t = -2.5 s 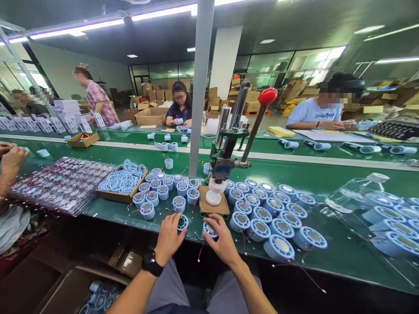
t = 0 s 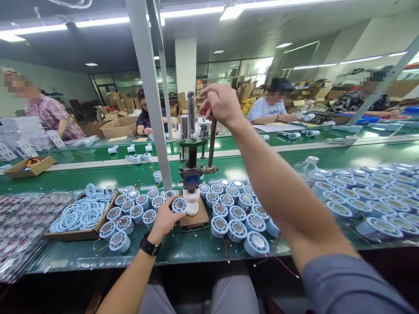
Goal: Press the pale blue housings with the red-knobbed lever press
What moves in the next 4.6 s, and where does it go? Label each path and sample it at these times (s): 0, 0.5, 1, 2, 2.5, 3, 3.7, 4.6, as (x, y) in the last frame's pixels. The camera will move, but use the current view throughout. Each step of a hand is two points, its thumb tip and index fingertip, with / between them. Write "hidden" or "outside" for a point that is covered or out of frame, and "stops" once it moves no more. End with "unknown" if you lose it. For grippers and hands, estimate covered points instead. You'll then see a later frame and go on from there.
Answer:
red-knobbed press lever: (213, 133) (218, 137) (232, 157) (214, 131) stops
pale blue housing: (179, 207) (191, 204) (191, 205) (300, 218) (277, 226) stops
pale blue ring cover: (179, 205) hidden hidden (300, 215) (279, 224) stops
pale blue housing: hidden hidden hidden hidden hidden (222, 161) (194, 243) (182, 243)
pale blue ring cover: hidden hidden hidden hidden (169, 246) (170, 243) (162, 243) (181, 241)
left hand: (183, 215)/(182, 199) (196, 212)/(193, 195) (196, 213)/(189, 194) unknown
right hand: (217, 84)/(204, 96) (224, 101)/(208, 107) (236, 137)/(225, 125) (280, 218)/(304, 211) (250, 172)/(251, 166) (220, 162)/(222, 157) (196, 251)/(192, 229) (183, 252)/(183, 225)

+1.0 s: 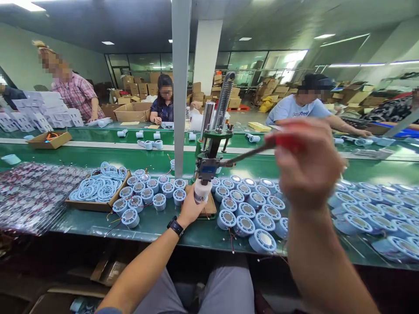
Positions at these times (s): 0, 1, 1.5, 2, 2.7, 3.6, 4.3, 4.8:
red-knobbed press lever: (262, 148) (243, 120) (243, 120) (243, 120) (243, 120) (243, 120) (243, 120) (240, 127)
pale blue housing: (201, 194) (315, 222) (288, 227) stops
pale blue ring cover: hidden (316, 219) (291, 225) stops
pale blue housing: hidden hidden hidden (241, 157) (204, 232) (189, 230) (190, 216) (199, 191)
pale blue ring cover: hidden hidden (175, 230) (177, 229) (171, 227) (189, 228) (190, 214) hidden
right hand: (276, 125)/(265, 111) (294, 219)/(322, 215) (267, 170)/(269, 164) (236, 156)/(238, 151) (203, 236)/(200, 216) (190, 236)/(192, 211) (249, 78)/(251, 65) (251, 70)/(234, 85)

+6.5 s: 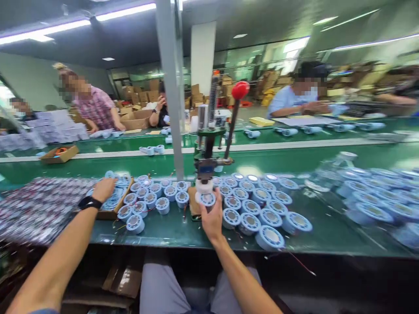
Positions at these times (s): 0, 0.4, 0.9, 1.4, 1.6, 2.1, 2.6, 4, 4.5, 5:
red-knobbed press lever: (234, 120) (234, 120) (234, 120) (234, 120) (234, 120) (234, 120) (234, 120) (231, 122) (235, 203) (227, 122)
pale blue housing: (207, 200) (337, 229) (303, 210) (303, 210) (303, 210) (303, 210) (303, 210) hidden hidden hidden
pale blue ring cover: (207, 198) (341, 226) (306, 208) (306, 208) (306, 208) (306, 208) (306, 208) hidden hidden hidden
pale blue housing: hidden hidden hidden (252, 160) (241, 238) (208, 227) (191, 230) (203, 194) (203, 196) (312, 222)
pale blue ring cover: hidden (124, 174) (178, 229) (170, 234) (171, 233) (173, 226) (190, 230) hidden hidden hidden
left hand: (114, 185)/(118, 184) (126, 175)/(125, 174) (183, 235)/(185, 233) (168, 239)/(169, 221) (171, 241)/(173, 221) (174, 231)/(172, 218) (189, 235)/(191, 213) (208, 197)/(206, 185) (208, 202)/(201, 183) (189, 215)/(191, 201)
right hand: (203, 205)/(215, 191) (330, 219)/(351, 218) unknown

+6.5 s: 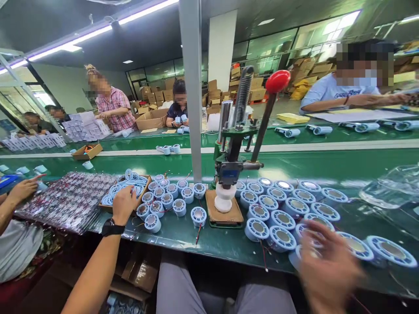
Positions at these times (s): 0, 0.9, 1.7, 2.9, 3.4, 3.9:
pale blue housing: (179, 207) (176, 205) (215, 241) stops
pale blue ring cover: hidden (181, 238) (215, 239) stops
left hand: (135, 192)/(135, 187) (177, 230)/(181, 225) (212, 248)/(215, 223) (212, 247)/(213, 218) (214, 245)/(213, 221) (214, 246)/(215, 225)
right hand: (264, 231)/(262, 216) (174, 211)/(172, 205) (216, 249)/(214, 222) (218, 251)/(216, 222) stops

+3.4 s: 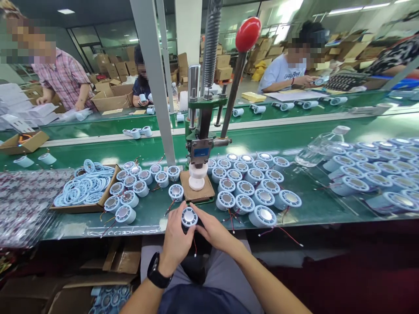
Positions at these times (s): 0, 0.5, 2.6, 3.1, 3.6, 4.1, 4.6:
red-knobbed press lever: (236, 83) (236, 83) (252, 168) (238, 96) (235, 85) stops
pale blue housing: (189, 217) (190, 218) (198, 175) (197, 178) (198, 181) (191, 216) (184, 211)
pale blue housing: (175, 193) (175, 193) (175, 193) (175, 193) (175, 190) (169, 199) (167, 199)
pale blue housing: (174, 173) (174, 173) (174, 173) (174, 173) (174, 173) (174, 173) (175, 184)
left hand: (189, 224)/(187, 202) (189, 224)/(189, 205) (200, 186)/(186, 167) (200, 189)/(186, 170) (182, 195)/(178, 179) (171, 202)/(173, 188) (176, 189)/(181, 179)
right hand: (196, 225)/(188, 203) (194, 227)/(189, 203) (279, 198)/(252, 181) (243, 32)/(238, 23) (190, 180)/(207, 165) (188, 219)/(188, 203) (183, 220)/(177, 205)

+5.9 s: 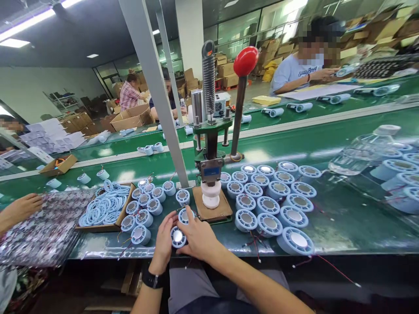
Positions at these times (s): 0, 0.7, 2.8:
pale blue housing: (178, 237) (366, 205) hidden
pale blue ring cover: (178, 235) (371, 203) hidden
pale blue housing: (185, 216) outside hidden
pale blue housing: (183, 197) (181, 201) (174, 206)
left hand: (171, 217)/(175, 212) (185, 205)/(185, 197) (102, 216)/(99, 214)
right hand: (180, 254)/(177, 224) (341, 209)/(370, 200) unknown

